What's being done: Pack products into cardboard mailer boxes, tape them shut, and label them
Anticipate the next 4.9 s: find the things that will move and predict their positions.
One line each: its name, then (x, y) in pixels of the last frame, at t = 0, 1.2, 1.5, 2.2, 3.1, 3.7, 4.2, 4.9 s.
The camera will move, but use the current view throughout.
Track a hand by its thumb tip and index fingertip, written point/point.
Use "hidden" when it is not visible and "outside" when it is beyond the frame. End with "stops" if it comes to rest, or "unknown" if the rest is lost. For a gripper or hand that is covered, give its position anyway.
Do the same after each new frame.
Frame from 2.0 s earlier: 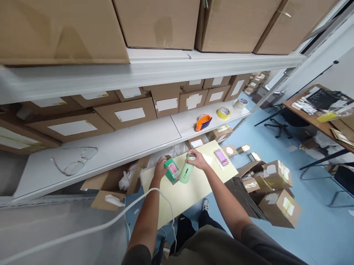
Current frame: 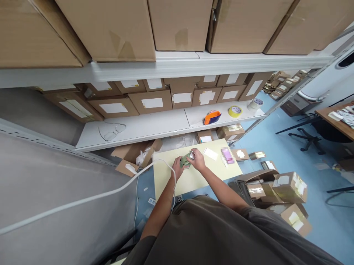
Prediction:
mint green bottle: (188, 158) (185, 160) (171, 160) (162, 160) (162, 160) (162, 160) (162, 160) hidden
green and pink product box: (185, 163) (185, 162) (173, 161) (163, 161) stops
orange tape dispenser: (212, 118) (212, 118) (212, 118) (212, 118) (207, 118) (208, 141) (211, 165) (211, 162)
left hand: (183, 165)/(183, 157) (186, 165)/(181, 156) (172, 165)/(168, 157) (166, 162)/(160, 151) (201, 155)/(201, 148) (193, 167)/(193, 161) (195, 183)/(194, 176) (188, 235)/(183, 225)

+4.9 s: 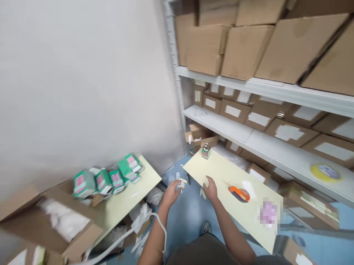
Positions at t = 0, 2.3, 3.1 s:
cardboard mailer box: hidden outside (61, 250)
left hand: (179, 188)/(182, 181) outside outside
right hand: (205, 183)/(205, 176) outside outside/(100, 241)

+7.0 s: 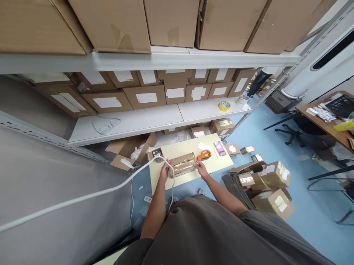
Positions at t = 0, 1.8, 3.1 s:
orange tape dispenser: (204, 155) (204, 155) (203, 147)
cardboard mailer box: (182, 165) (182, 174) (191, 168)
left hand: (173, 162)/(171, 164) (176, 172)/(171, 167) (187, 165)/(180, 160)
right hand: (193, 163)/(193, 163) (187, 173)/(186, 167) (206, 149)/(205, 146)

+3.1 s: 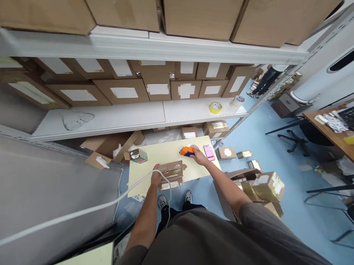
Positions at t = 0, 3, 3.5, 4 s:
orange tape dispenser: (188, 152) (174, 170) (204, 163) (191, 167)
left hand: (167, 171)/(160, 164) (166, 185)/(163, 166) (167, 184)/(164, 165) (168, 183)/(163, 163)
right hand: (189, 155)/(190, 151) (174, 170)/(180, 166) (201, 163)/(207, 160) (192, 167)/(194, 166)

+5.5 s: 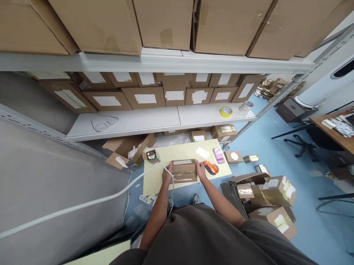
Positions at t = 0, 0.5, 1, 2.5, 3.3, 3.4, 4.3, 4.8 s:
cardboard mailer box: (184, 171) (180, 166) (184, 165) (180, 167) (173, 200) (170, 215) outside outside
right hand: (196, 161)/(195, 163) (189, 170)/(190, 165) (197, 173)/(195, 166) (188, 177)/(185, 159) (175, 193)/(168, 188) (169, 208)/(162, 203) outside outside

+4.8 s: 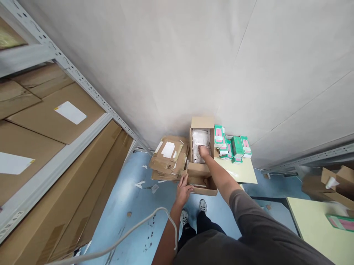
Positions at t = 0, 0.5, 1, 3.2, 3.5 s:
green and pink product box: (341, 222) (341, 222) (341, 222) (339, 207) (350, 208)
cardboard mailer box: (201, 180) (200, 183) (211, 192) outside outside
white packing wrap: (199, 152) (199, 155) (215, 171) outside outside
left hand: (191, 189)/(194, 189) (190, 191)/(194, 191) (200, 198)/(202, 198) outside outside
right hand: (199, 151)/(198, 150) (203, 154)/(201, 155) (223, 178)/(219, 177) (346, 210)/outside outside

